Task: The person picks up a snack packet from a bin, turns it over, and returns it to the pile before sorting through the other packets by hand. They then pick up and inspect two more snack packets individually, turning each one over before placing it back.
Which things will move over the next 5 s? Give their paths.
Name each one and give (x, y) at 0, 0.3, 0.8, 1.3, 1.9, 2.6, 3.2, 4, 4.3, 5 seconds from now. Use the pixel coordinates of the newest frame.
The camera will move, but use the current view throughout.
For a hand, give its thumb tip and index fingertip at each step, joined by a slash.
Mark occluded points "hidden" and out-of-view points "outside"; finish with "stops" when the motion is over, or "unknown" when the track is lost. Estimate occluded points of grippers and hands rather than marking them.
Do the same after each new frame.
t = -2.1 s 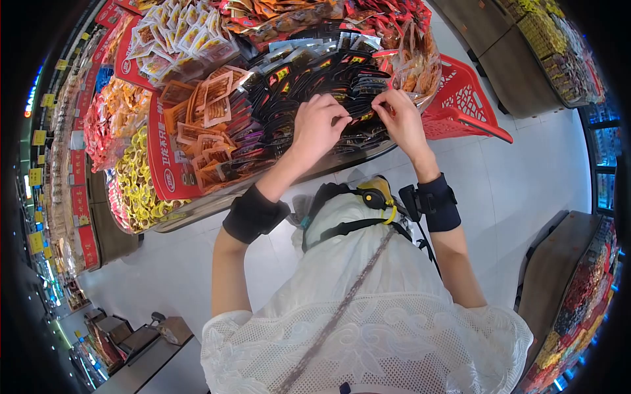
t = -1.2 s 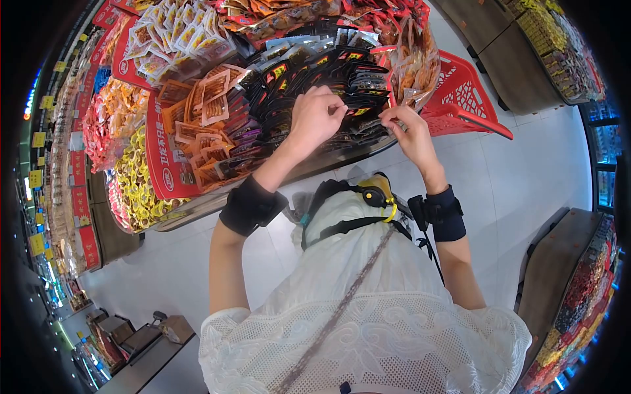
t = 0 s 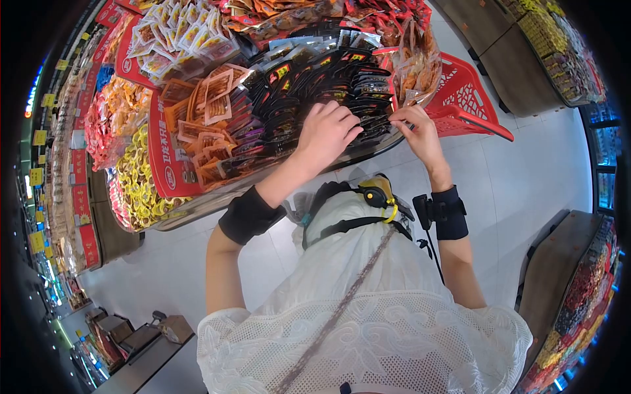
black snack packet: hidden hidden hidden hidden hidden hidden (379, 77) (350, 41) (343, 45) (348, 54)
left hand: (358, 130)/(355, 124) (358, 135)/(359, 131) (358, 133)/(355, 109) unknown
right hand: (395, 125)/(395, 118) (392, 125)/(392, 120) (390, 96)/(391, 88) (384, 102)/(384, 98) (384, 110)/(382, 105) (388, 85)/(390, 80) (395, 74)/(397, 69) (383, 27)/(377, 31) (359, 26)/(355, 31) (365, 32)/(359, 37)

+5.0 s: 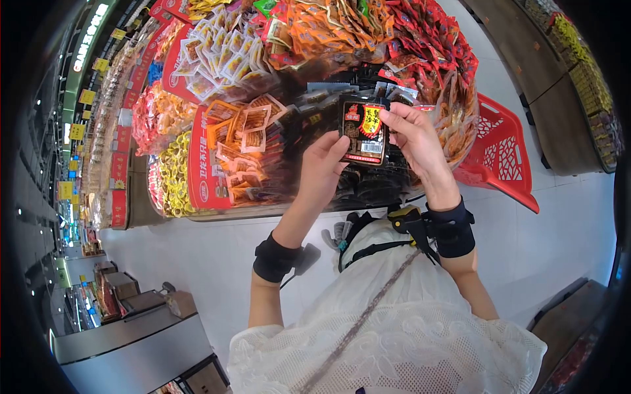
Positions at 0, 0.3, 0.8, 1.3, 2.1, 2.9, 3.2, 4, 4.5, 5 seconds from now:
black snack packet: (364, 131) (366, 128) (366, 131) (363, 135) (363, 137) (364, 139) (366, 141) (366, 143) (367, 144) (379, 135)
left hand: (343, 138)/(351, 132) (347, 142)/(351, 131) (346, 148)/(349, 135) (342, 151)/(346, 137) (344, 152)/(349, 139) (344, 155)/(350, 142) (346, 156)/(351, 144) (348, 159)/(353, 145) (349, 158)/(354, 146) (359, 146)/(363, 134)
right hand: (382, 110)/(376, 114) (385, 108)/(381, 111) (384, 113)/(381, 112) (382, 113)/(374, 114) (380, 111)/(376, 117) (382, 115)/(378, 121) (383, 115)/(378, 122) (385, 118)/(378, 123) (385, 118)/(379, 123) (396, 126)/(392, 114)

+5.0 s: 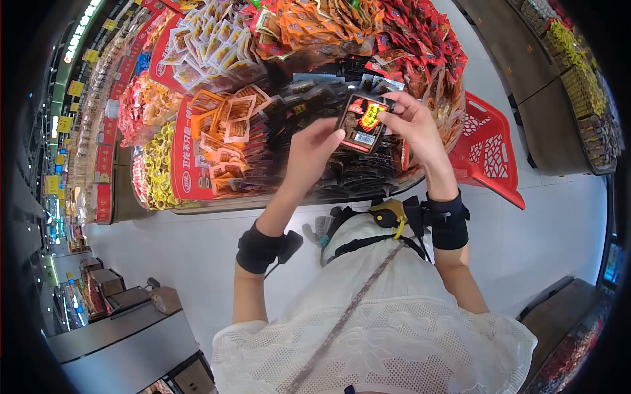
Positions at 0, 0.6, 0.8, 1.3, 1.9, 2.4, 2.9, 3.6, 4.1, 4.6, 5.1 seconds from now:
black snack packet: (363, 122) (412, 135) (407, 138) (391, 136) (364, 144) (347, 152) hidden hidden hidden hidden hidden
left hand: (342, 133)/(346, 121) (326, 153)/(327, 148) (336, 155)/(334, 151) (339, 155)/(341, 156) (331, 163)/(333, 159) (330, 172)/(330, 165) (330, 172)/(330, 165) (339, 158)/(337, 154) (367, 160)/(367, 154) (362, 163)/(360, 158) (325, 118)/(319, 110)
right hand: (380, 114)/(377, 102) (427, 137)/(428, 131) (421, 142)/(422, 135) (406, 139)/(408, 133) (379, 145)/(380, 137) (356, 154)/(356, 148) (345, 156)/(345, 155) (404, 133)/(407, 130) (390, 148)/(391, 144) (395, 145)/(396, 141) (380, 96)/(385, 95)

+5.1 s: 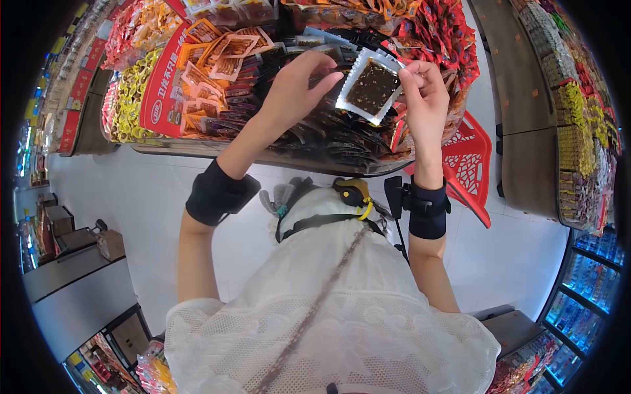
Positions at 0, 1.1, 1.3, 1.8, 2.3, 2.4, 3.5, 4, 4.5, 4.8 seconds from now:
black snack packet: (372, 87) (343, 82) (341, 82) (328, 59) (341, 68) (352, 72) (354, 95) (356, 98) (358, 99) (372, 92)
left hand: (337, 74)/(331, 64) (328, 92)/(325, 83) (327, 91)/(323, 83) (311, 75)/(306, 64) (326, 108)/(340, 95) (337, 117)/(344, 99) (331, 106)/(333, 90) (334, 110)/(335, 91) (334, 112)/(336, 95) (343, 99)/(346, 81)
right hand: (402, 70)/(407, 71) (366, 68)/(365, 65) (363, 68)/(363, 64) (366, 66)/(370, 57) (368, 67)/(361, 65) (376, 68)/(372, 65) (380, 76)/(369, 76) (382, 78)/(370, 78) (382, 80)/(372, 80) (388, 89)/(390, 74)

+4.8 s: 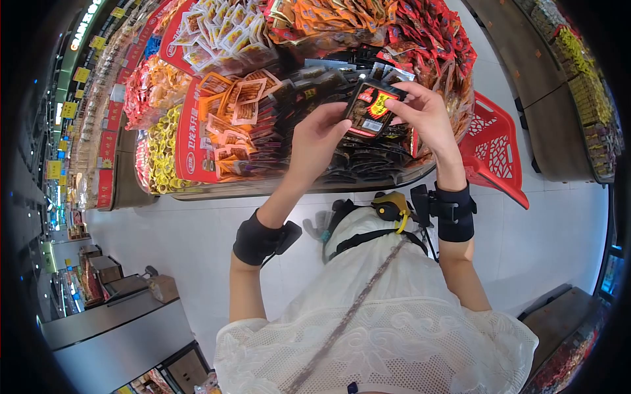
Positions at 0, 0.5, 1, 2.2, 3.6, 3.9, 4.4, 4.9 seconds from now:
black snack packet: (374, 108) (427, 114) (407, 110) (362, 114) hidden hidden hidden hidden
left hand: (350, 122)/(348, 105) (335, 130)/(338, 121) (345, 125)/(348, 119) (351, 144)/(351, 129) (346, 140)/(346, 128) (343, 139)/(343, 128) (371, 138)/(372, 132) (370, 138)/(371, 131)
right hand: (387, 102)/(385, 87) (441, 117)/(444, 110) (422, 113)/(426, 108) (374, 115)/(378, 106) (364, 126)/(365, 124) (392, 103)/(393, 96) (417, 138)/(417, 131) (413, 136)/(413, 129)

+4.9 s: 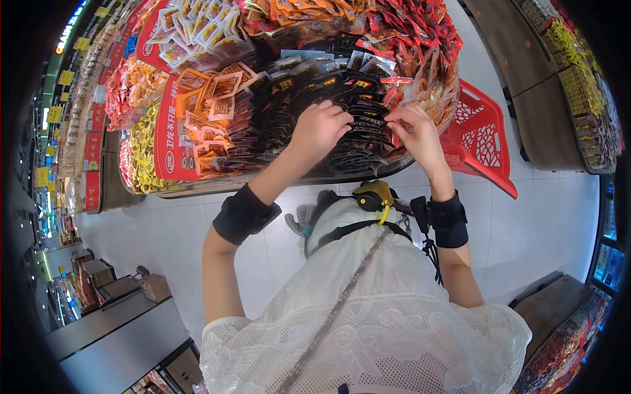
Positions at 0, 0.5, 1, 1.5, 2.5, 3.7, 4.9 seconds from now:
black snack packet: hidden hidden (365, 107) (344, 96) (326, 79) (315, 99) (321, 117)
left hand: (348, 129)/(348, 122) (348, 131)/(346, 124) (344, 119)/(338, 101) (318, 108)/(323, 102) (319, 119)/(325, 104) (303, 113)/(301, 100) (306, 137)/(303, 119)
right hand: (393, 126)/(393, 119) (386, 129)/(388, 124) (392, 98)/(393, 97) (378, 76)/(377, 76) (336, 77)/(329, 79) (323, 80)/(324, 74) (332, 112)/(330, 102)

